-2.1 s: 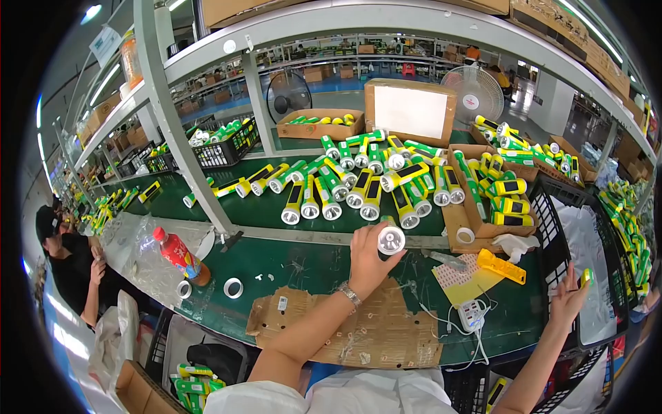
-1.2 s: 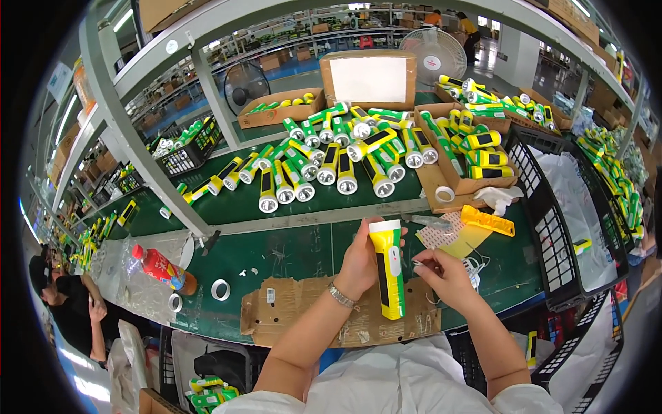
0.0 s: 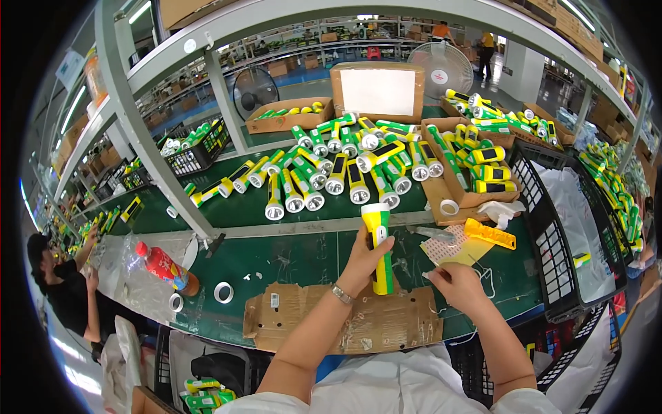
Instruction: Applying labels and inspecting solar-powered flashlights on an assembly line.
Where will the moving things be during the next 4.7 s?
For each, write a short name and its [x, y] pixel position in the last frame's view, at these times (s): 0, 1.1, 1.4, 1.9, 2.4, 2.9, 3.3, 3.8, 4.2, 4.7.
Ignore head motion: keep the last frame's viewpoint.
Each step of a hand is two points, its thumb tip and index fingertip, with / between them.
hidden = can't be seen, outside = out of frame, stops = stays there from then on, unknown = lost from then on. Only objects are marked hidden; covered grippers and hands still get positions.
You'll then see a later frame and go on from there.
green and yellow solar flashlight: [380, 248] [376, 258] [372, 254] [375, 260] [452, 226] [565, 231] [562, 243] stops
green and yellow solar flashlight: [384, 186] [384, 186] [384, 186] [384, 186] [384, 186] [381, 184] [388, 208] [390, 265] [410, 275] [418, 280]
small thin metal tool: [439, 267] [384, 311] [378, 314] [445, 302] [497, 286] [535, 271] [528, 250] [413, 293] [423, 297] hidden
left hand: [393, 241]/[380, 224] [382, 239]/[383, 234] [377, 236]/[379, 236] [379, 242]/[384, 244] [395, 228]/[397, 220] [396, 207]/[377, 190] [395, 218]/[381, 191] [361, 214]/[384, 221] [390, 226]/[404, 233] [407, 238]/[423, 233]
right hand: [433, 274]/[437, 273] [391, 308]/[392, 302] [388, 311]/[389, 307] [381, 306]/[389, 298] [470, 267]/[463, 259] [572, 243]/[559, 242] [498, 249]/[491, 241] [418, 302]/[421, 298] [423, 304]/[427, 299] [412, 298]/[424, 282]

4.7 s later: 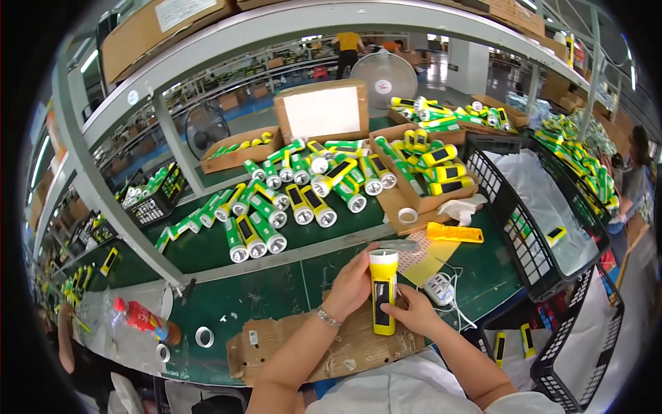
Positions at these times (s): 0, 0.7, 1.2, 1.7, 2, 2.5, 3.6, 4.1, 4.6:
green and yellow solar flashlight: [384, 292] [368, 310] [380, 293] [346, 302] [358, 281] [359, 295] [364, 296] [359, 285] [339, 277]
white charging cable: [407, 314] [407, 314] [407, 314] [407, 314] [387, 307] [410, 321] [415, 319] [382, 275] [370, 279]
small thin metal tool: hidden hidden hidden hidden hidden [403, 288] [387, 277] [384, 271] [374, 276]
left hand: [365, 253]/[380, 244] [397, 307]/[381, 283] [389, 311]/[374, 289] [356, 283]/[359, 281] [363, 296]/[355, 264] [340, 261]/[345, 240] [359, 271]/[354, 253] [345, 269]/[337, 247] [352, 273]/[329, 248]
right hand: [382, 309]/[392, 292] [383, 276]/[384, 264] [382, 273]/[383, 270] [387, 293]/[391, 285] [391, 312]/[396, 305] [397, 293]/[395, 288] [388, 288]/[395, 285] [378, 278]/[382, 277] [375, 280]/[381, 281]

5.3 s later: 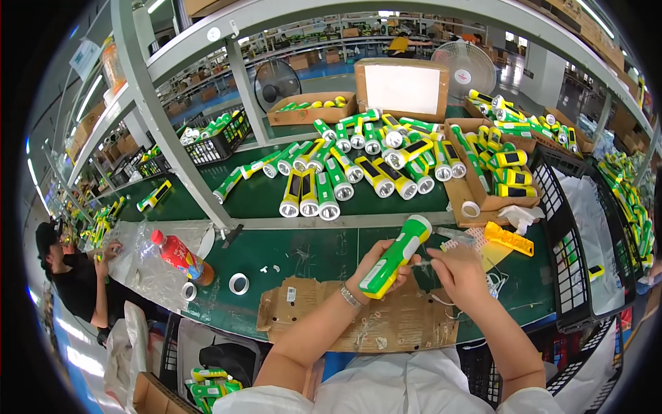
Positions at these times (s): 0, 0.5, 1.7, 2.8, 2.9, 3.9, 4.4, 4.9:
green and yellow solar flashlight: [395, 258] [401, 247] [400, 249] [591, 240] [591, 238] [588, 254] stops
green and yellow solar flashlight: [374, 177] [374, 177] [374, 177] [398, 195] [398, 197] [425, 270] [425, 266] [427, 257]
white charging cable: [445, 302] [445, 302] [445, 302] [445, 302] [445, 302] [464, 309] [468, 309] [472, 309]
small thin metal tool: [422, 264] [417, 278] hidden [558, 263] [556, 263] [446, 264] [450, 257] [449, 253]
left hand: [391, 240]/[414, 247] [405, 230]/[411, 227] [404, 231]/[410, 237] [404, 203]/[388, 180] [406, 205]/[391, 181] [412, 222]/[430, 226] [423, 231]/[434, 230] [439, 266]/[425, 224]
right hand: [433, 266]/[432, 253] [424, 283]/[428, 278] [401, 287]/[413, 278] [591, 243]/[580, 232] [590, 241]/[578, 230] [446, 272]/[451, 270] [442, 271]/[447, 270] [445, 261]/[450, 263]

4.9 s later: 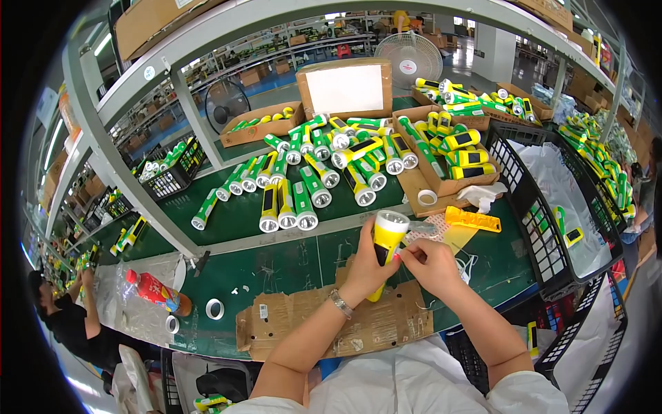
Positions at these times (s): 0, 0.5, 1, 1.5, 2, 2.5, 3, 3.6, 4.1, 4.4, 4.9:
green and yellow solar flashlight: [385, 255] [362, 254] [371, 265] [369, 263] [360, 244] [360, 253] [367, 251] [528, 193] [555, 205] [556, 219] [556, 219]
green and yellow solar flashlight: [270, 207] [270, 207] [270, 207] [270, 207] [270, 207] [270, 207] [270, 207] [274, 202] [286, 213] [327, 245] [365, 276]
white charging cable: [428, 303] [412, 307] [412, 307] [412, 307] [412, 307] [412, 307] [412, 307] [412, 307] [412, 307] [412, 307] [410, 285]
small thin metal tool: [408, 246] [400, 264] [394, 280] [386, 296] [378, 314] [374, 311] [392, 320] [507, 247] [473, 255] [448, 261] [396, 269]
left hand: [400, 260]/[378, 222] [358, 234]/[381, 231] [373, 237]/[386, 245] [376, 234]/[379, 242] [369, 226]/[370, 221] [364, 232]/[370, 237] [371, 232]/[379, 228] [288, 219]/[271, 224] [310, 219]/[287, 196] [301, 209]/[319, 203] [355, 223]/[375, 229]
right hand: [404, 255]/[410, 256] [411, 275]/[407, 269] [377, 278]/[382, 271] [387, 272]/[393, 268] [383, 303]/[385, 298] [373, 302]/[379, 298] [391, 262]/[374, 279] [542, 208]/[521, 208] [560, 203]/[545, 196] [466, 241]/[460, 239] [402, 281]/[401, 271]

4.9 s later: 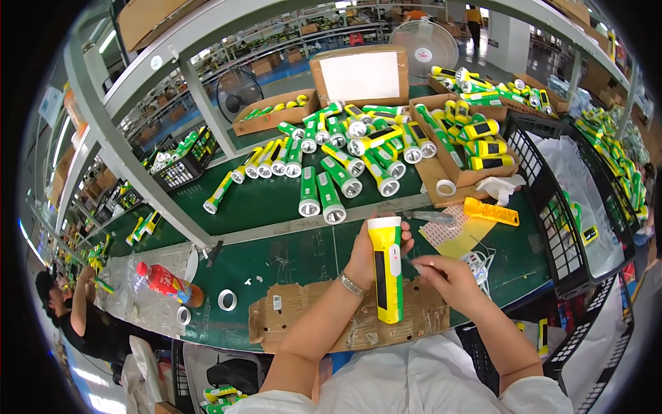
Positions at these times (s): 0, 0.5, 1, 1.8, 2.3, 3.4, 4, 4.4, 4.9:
green and yellow solar flashlight: [387, 269] [407, 271] [401, 270] [389, 248] [398, 254] [383, 241] [503, 190] [580, 205] [588, 220]
green and yellow solar flashlight: [308, 191] [308, 191] [308, 191] [308, 191] [308, 191] [308, 191] [304, 187] [306, 188] [349, 218]
white charging cable: [440, 284] [441, 263] [429, 261] [428, 290] stops
small thin metal tool: [416, 262] [431, 253] [428, 253] [424, 252] hidden [400, 291] hidden hidden hidden
left hand: [374, 213]/[395, 220] [390, 213]/[411, 224] [380, 212]/[404, 215] [386, 227]/[409, 234] [399, 229]/[411, 233] [389, 222]/[395, 224] [330, 196]/[306, 188] [317, 203]/[297, 189] [337, 204]/[327, 185]
right hand: [422, 274]/[421, 263] [429, 266]/[435, 263] [419, 262]/[422, 262] [432, 262]/[433, 258] [413, 268]/[418, 263] [395, 288]/[405, 278] [507, 222]/[498, 222] [583, 204]/[569, 200] [498, 233]/[489, 226]

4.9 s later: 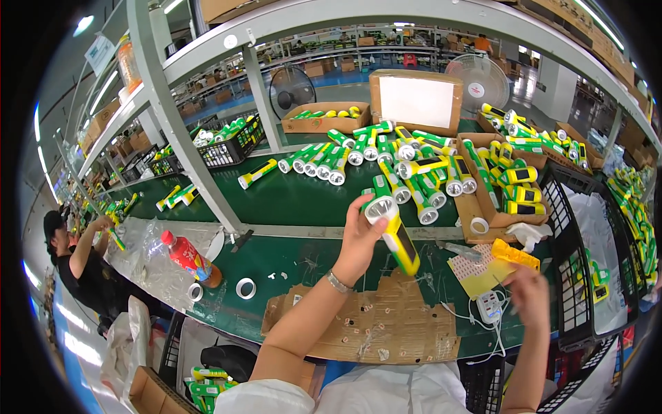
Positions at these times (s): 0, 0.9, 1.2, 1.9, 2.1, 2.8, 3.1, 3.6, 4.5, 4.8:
green and yellow solar flashlight: [394, 235] [431, 291] [434, 296] [442, 284] [439, 286] [428, 301] [434, 289] [417, 276] [419, 294] [423, 288]
white charging cable: [457, 315] [463, 284] [467, 287] [468, 276] [464, 287] [478, 315] [478, 315] [478, 315] hidden hidden
small thin metal tool: hidden [461, 289] [468, 275] hidden hidden hidden hidden [434, 291] hidden hidden
left hand: [384, 220]/[378, 199] [420, 236]/[438, 244] [426, 238]/[444, 248] [439, 263]/[450, 260] [450, 291]/[451, 271] [446, 317]/[444, 298] [438, 305]/[426, 281] [409, 248]/[434, 261] [426, 264]/[436, 283] [428, 263]/[438, 279]
right hand: [523, 276]/[515, 269] [455, 289]/[459, 286] [458, 292]/[463, 292] [458, 282]/[459, 283] [463, 290]/[465, 292] [458, 274]/[456, 263] [454, 261]/[449, 260] [427, 305]/[423, 306] [435, 287]/[436, 276] [431, 287]/[439, 284]

